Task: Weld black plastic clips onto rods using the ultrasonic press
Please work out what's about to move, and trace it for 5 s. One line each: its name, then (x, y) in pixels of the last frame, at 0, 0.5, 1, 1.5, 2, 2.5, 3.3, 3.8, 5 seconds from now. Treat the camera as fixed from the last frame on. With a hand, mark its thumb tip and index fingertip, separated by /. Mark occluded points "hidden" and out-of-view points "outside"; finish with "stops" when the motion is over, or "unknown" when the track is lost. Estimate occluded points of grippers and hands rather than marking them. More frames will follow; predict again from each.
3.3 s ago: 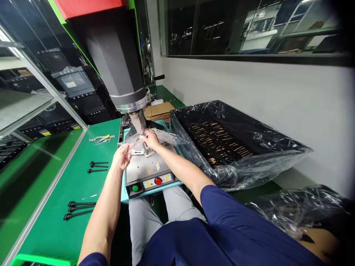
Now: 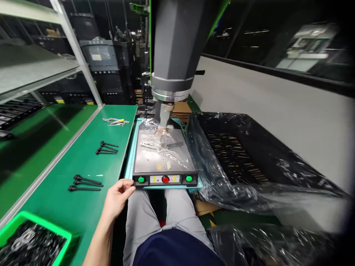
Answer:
black plastic rod: hidden (258, 220) (167, 195) (175, 196) (173, 192) (175, 187) (170, 184) (168, 187) (169, 179)
small black plastic clip: (134, 184) (162, 183) (164, 186) (168, 184) (169, 182) (172, 180) (167, 178) (166, 181) hidden
left hand: (135, 187)/(133, 184) (161, 186)/(161, 180) (162, 190)/(162, 184) (166, 187)/(165, 182) (167, 186)/(168, 181) (170, 187)/(172, 179) (166, 181)/(163, 180) (165, 186)/(164, 183) (151, 142)/(148, 142)

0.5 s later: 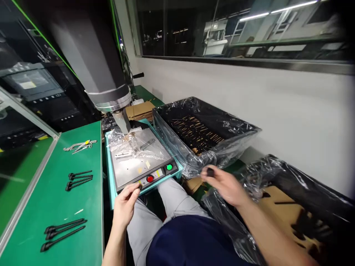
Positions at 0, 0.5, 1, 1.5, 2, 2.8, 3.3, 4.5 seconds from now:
black plastic rod: (214, 176) (149, 194) (154, 191) (153, 189) (154, 184) (149, 183) (149, 187) (149, 179)
small black plastic clip: (140, 187) (140, 188) (144, 185) (145, 182) (148, 179) (143, 179) (143, 183) hidden
left hand: (139, 190)/(139, 184) (140, 193)/(139, 187) (142, 188)/(141, 184) (143, 187)/(144, 182) (148, 186)/(148, 178) (142, 182)/(140, 183) (143, 187)/(141, 185) (121, 153)/(119, 154)
right hand: (205, 177)/(202, 174) (144, 195)/(148, 198) (150, 187)/(152, 194) (149, 187)/(151, 191) (151, 182)/(154, 187) (146, 183)/(143, 183) (145, 189)/(146, 189) (141, 174)/(141, 174)

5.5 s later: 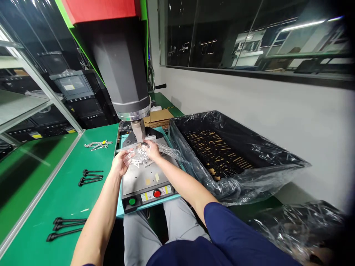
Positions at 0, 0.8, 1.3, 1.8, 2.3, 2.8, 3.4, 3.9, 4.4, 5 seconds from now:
left hand: (127, 151)/(127, 150) (128, 154)/(127, 155) (128, 155)/(129, 156) (133, 158)/(124, 150) (133, 159)/(125, 151) (134, 158)/(128, 154) (132, 163)/(127, 160) (132, 201)/(123, 193) (132, 202)/(123, 192) (133, 204)/(122, 194)
right hand: (143, 146)/(141, 142) (147, 148)/(147, 142) (154, 165)/(154, 159) (170, 146)/(170, 146) (172, 151)/(171, 150) (173, 153)/(170, 154) (173, 156)/(170, 159) (181, 189)/(186, 179) stops

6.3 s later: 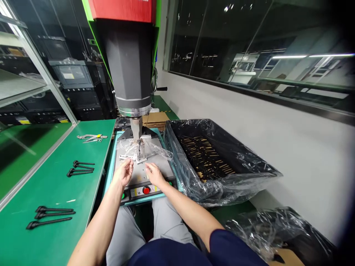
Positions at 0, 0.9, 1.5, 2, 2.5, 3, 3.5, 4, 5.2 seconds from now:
black plastic rod: (140, 149) (139, 147) (144, 184) (126, 195) (45, 230) (45, 226) stops
small black plastic clip: hidden hidden hidden hidden hidden hidden hidden outside (133, 201)
left hand: (130, 160)/(128, 158) (128, 151)/(123, 147) (125, 171)/(118, 169) (132, 206)/(130, 207) (57, 219)/(52, 224) (39, 257)/(38, 255) outside outside (133, 208)/(133, 196)
right hand: (146, 168)/(143, 163) (136, 142)/(138, 139) (141, 175)/(144, 172) (123, 185)/(127, 180) (131, 198)/(132, 196) (174, 183)/(174, 180) unknown

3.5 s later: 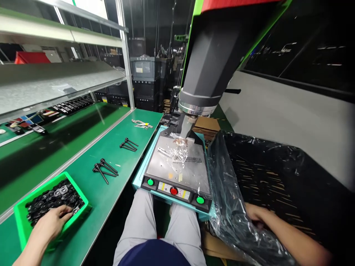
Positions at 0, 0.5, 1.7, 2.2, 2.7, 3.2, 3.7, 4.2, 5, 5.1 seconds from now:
clear plastic film: (180, 149) (180, 149) (180, 149) (180, 149) (180, 149) (179, 144) (175, 141) stops
black plastic rod: hidden hidden (172, 202) (173, 191) (178, 187) (168, 177) (182, 146) stops
small black plastic clip: hidden (81, 194) (166, 191) (170, 180) hidden hidden hidden hidden hidden hidden
left hand: (73, 211)/(71, 212) (86, 196)/(83, 192) (165, 198)/(167, 187) (173, 187)/(174, 178) (177, 180)/(176, 176) (173, 151)/(174, 150) (174, 138)/(174, 138) (174, 140)/(171, 140) (172, 145)/(170, 146) (172, 146)/(170, 146)

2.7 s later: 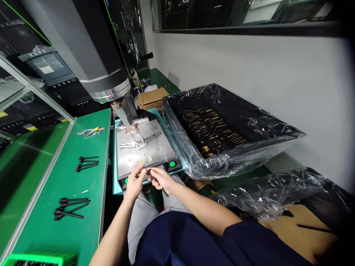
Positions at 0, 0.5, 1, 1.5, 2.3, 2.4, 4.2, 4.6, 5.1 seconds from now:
clear plastic film: (135, 134) (131, 135) (126, 135) (127, 137) (131, 136) (131, 135) (136, 136) stops
black plastic rod: (150, 172) (140, 169) (136, 134) stops
left hand: (144, 168)/(143, 165) (129, 145)/(129, 143) (120, 134)/(120, 134) (123, 136)/(120, 137) (126, 140)/(125, 142) (126, 140)/(125, 142) (131, 183)/(121, 177) (124, 179)/(118, 177) (119, 150)/(118, 150)
right hand: (149, 170)/(147, 172) (134, 168)/(133, 166) (134, 133)/(132, 128) (133, 129)/(130, 127) (141, 149)/(142, 139) (142, 150)/(142, 139) (175, 167)/(180, 158) (175, 167)/(179, 159) (154, 170)/(154, 160)

